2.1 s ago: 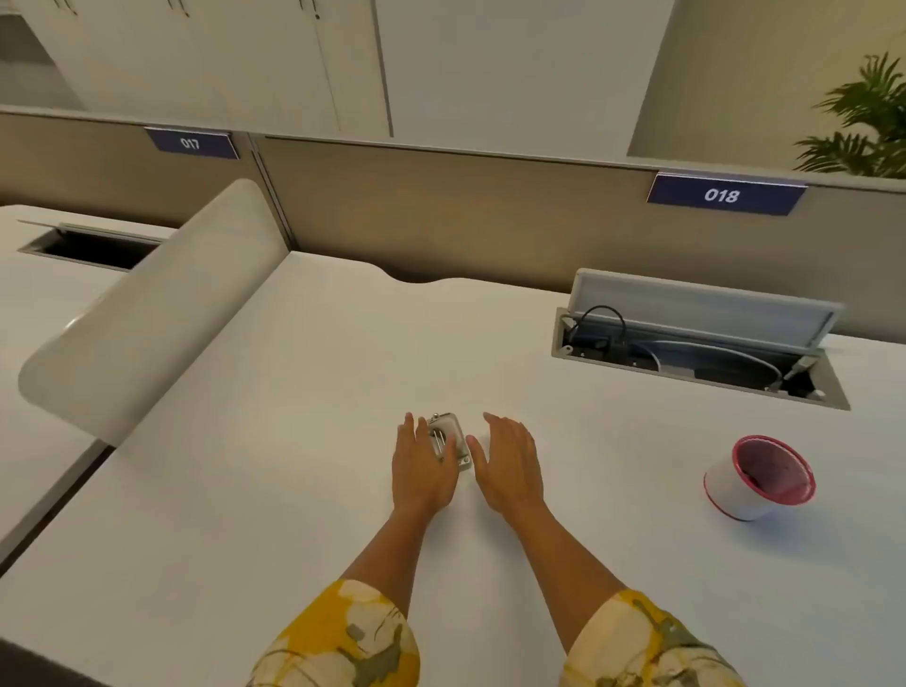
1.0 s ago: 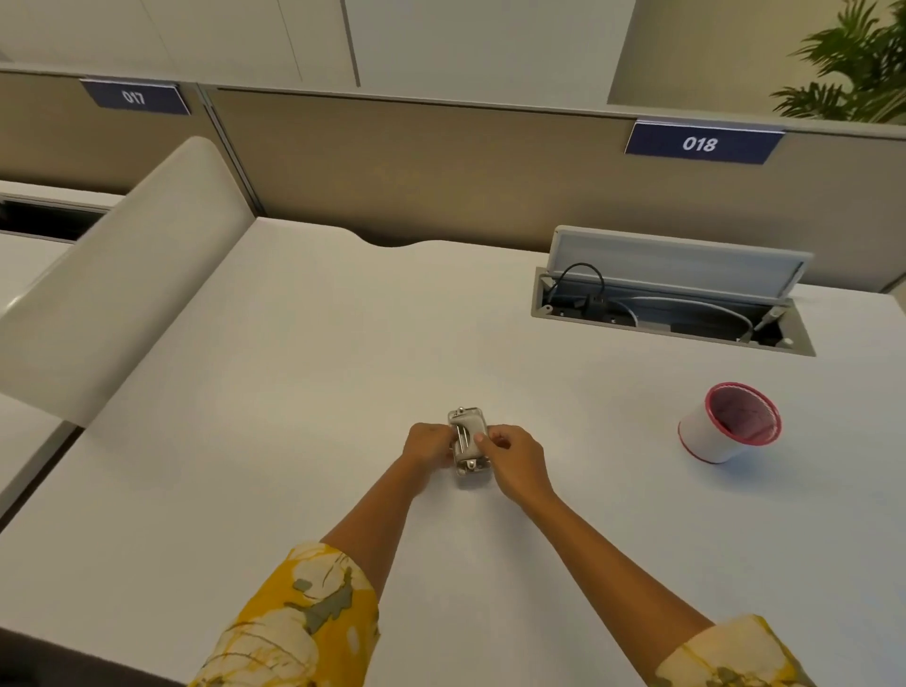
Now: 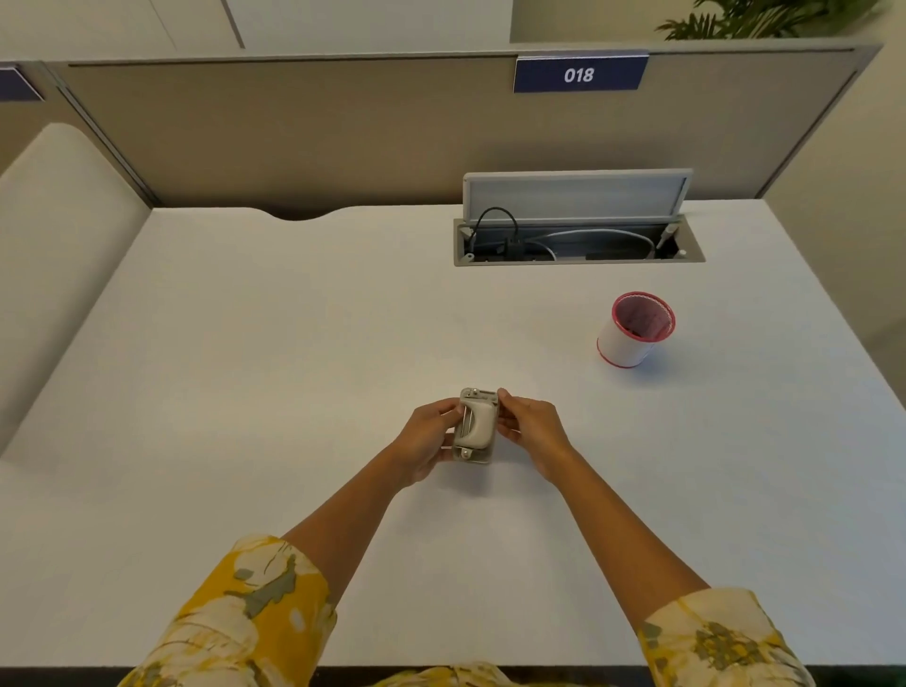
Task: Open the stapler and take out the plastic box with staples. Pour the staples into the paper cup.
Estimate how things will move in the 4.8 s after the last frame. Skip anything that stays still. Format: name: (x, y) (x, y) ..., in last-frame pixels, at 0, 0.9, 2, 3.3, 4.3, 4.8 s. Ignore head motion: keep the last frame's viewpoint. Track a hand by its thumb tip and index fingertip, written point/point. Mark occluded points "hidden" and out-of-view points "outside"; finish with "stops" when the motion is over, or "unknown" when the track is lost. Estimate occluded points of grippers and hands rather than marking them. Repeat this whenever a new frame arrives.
grey metal stapler (hole-punch style): (477, 425) (474, 420) (480, 411) (476, 400) (537, 410) (536, 408)
clear plastic box: hidden hidden hidden hidden (464, 408) (483, 403)
left hand: (463, 409)/(482, 410) (451, 397)/(478, 406) (464, 389)/(490, 393) (458, 388)/(477, 404) (442, 392)/(466, 405) (461, 385)/(483, 399)
right hand: (500, 393)/(489, 403) (477, 400)/(483, 403) (489, 387)/(485, 383) (493, 382)/(485, 377) (538, 398)/(532, 407) (524, 406)/(544, 399)

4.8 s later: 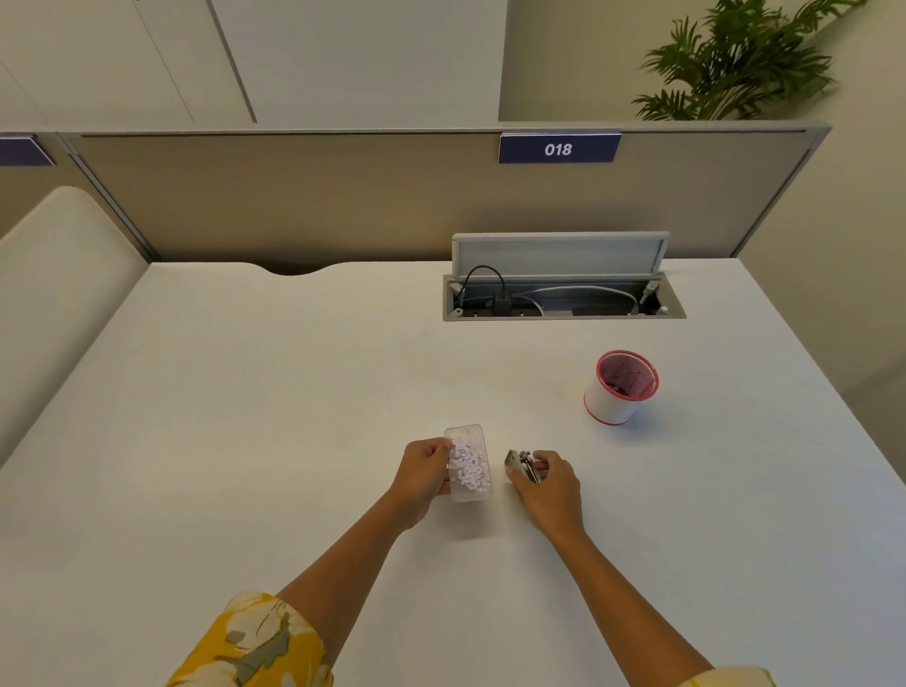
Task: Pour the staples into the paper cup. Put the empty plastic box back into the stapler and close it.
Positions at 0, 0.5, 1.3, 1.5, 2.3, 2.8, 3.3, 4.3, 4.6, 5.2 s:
grey metal stapler (hole-punch style): (522, 469) (542, 498) (542, 498) (542, 498) (542, 498) (542, 498) (542, 498) (542, 498) (542, 498) (519, 477)
clear plastic box: (469, 463) (523, 461) (648, 377) (653, 373) (634, 380) (639, 372) (635, 377) (465, 407) (436, 419) (452, 465)
left hand: (447, 444)/(469, 459) (511, 431)/(525, 453) (597, 402)/(597, 373) (614, 413)/(610, 368) (619, 425)/(614, 379) (616, 427)/(613, 379) (617, 428)/(613, 381) (474, 397)/(467, 385) (444, 412)/(440, 401) (458, 460)/(460, 443)
right hand: (510, 466)/(531, 458) (559, 422)/(545, 422) (690, 381)/(687, 380) (691, 378)/(691, 378) (647, 384)/(655, 371) (648, 395)/(658, 378) (659, 381)/(669, 374) (489, 443)/(480, 440) (553, 449)/(551, 447) (517, 478)/(536, 466)

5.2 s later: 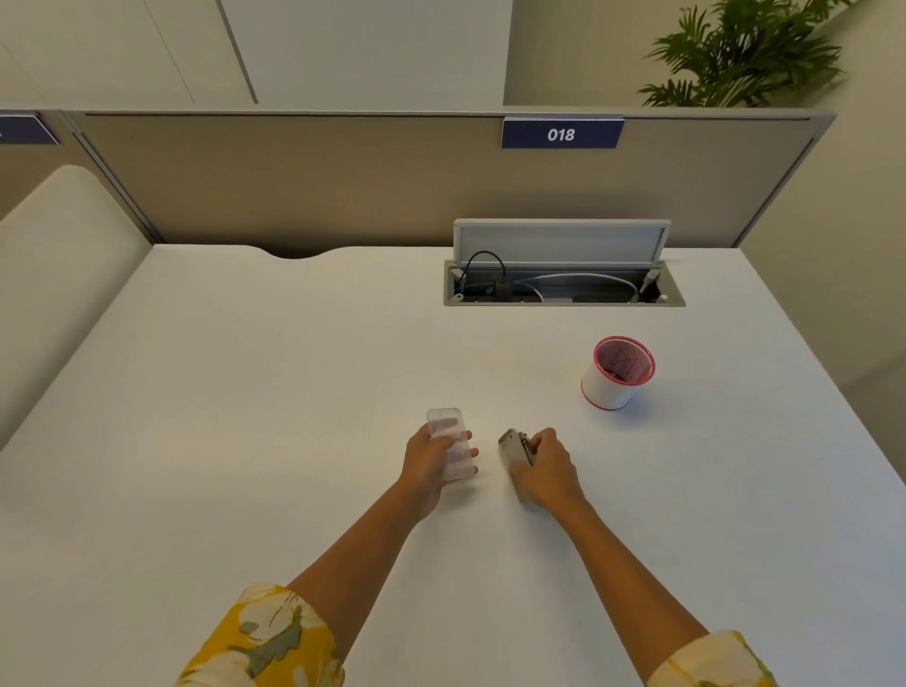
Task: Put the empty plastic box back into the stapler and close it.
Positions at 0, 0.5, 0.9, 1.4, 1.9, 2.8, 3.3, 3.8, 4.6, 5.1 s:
grey metal stapler (hole-punch style): (515, 456) (496, 436) (468, 424) (469, 428) (473, 418) (464, 450) (487, 449) (490, 452) (488, 460) (459, 434)
left hand: (455, 439)/(458, 423) (434, 414)/(460, 416) (446, 416)/(480, 411) (453, 418)/(481, 414) (461, 419)/(483, 413) (429, 421)/(474, 441) (473, 442)/(495, 442) (480, 449)/(496, 446) (477, 457)/(493, 434) (454, 438)/(457, 416)
right hand: (514, 457)/(533, 447) (488, 405)/(489, 414) (456, 396)/(478, 402) (464, 415)/(484, 400) (473, 411)/(493, 392) (482, 428)/(476, 417) (498, 433)/(487, 406) (506, 428)/(491, 413) (500, 429)/(500, 424) (489, 446)/(483, 451)

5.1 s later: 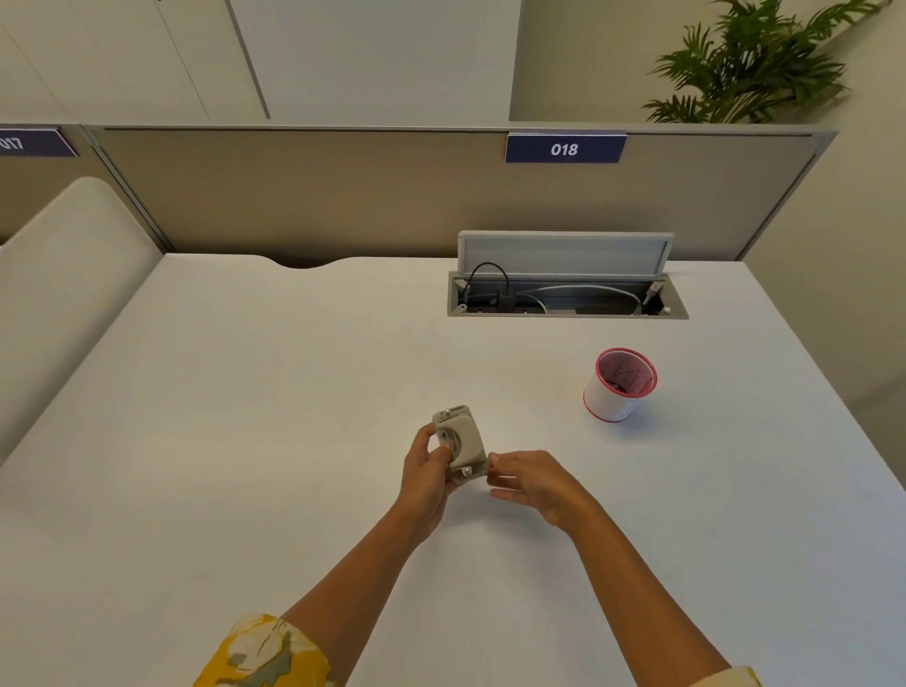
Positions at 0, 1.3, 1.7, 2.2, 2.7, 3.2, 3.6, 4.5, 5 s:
grey metal stapler (hole-punch style): (460, 443) (483, 420) (483, 423) (459, 435) (465, 443) (447, 433) (406, 384) (379, 345) (374, 340)
left hand: (455, 448)/(459, 426) (468, 456)/(477, 442) (465, 457)/(472, 448) (451, 442)/(459, 430) (452, 448)/(465, 429) (437, 436)/(450, 425) (387, 395)/(379, 396) (373, 367)/(365, 346) (376, 373)/(364, 347)
right hand: (490, 457)/(485, 461) (490, 455)/(490, 448) (491, 461)/(489, 449) (482, 448)/(472, 449) (485, 443)/(477, 434) (459, 421)/(454, 400) (421, 380)/(422, 365) (404, 345)/(401, 336) (389, 349)/(392, 326)

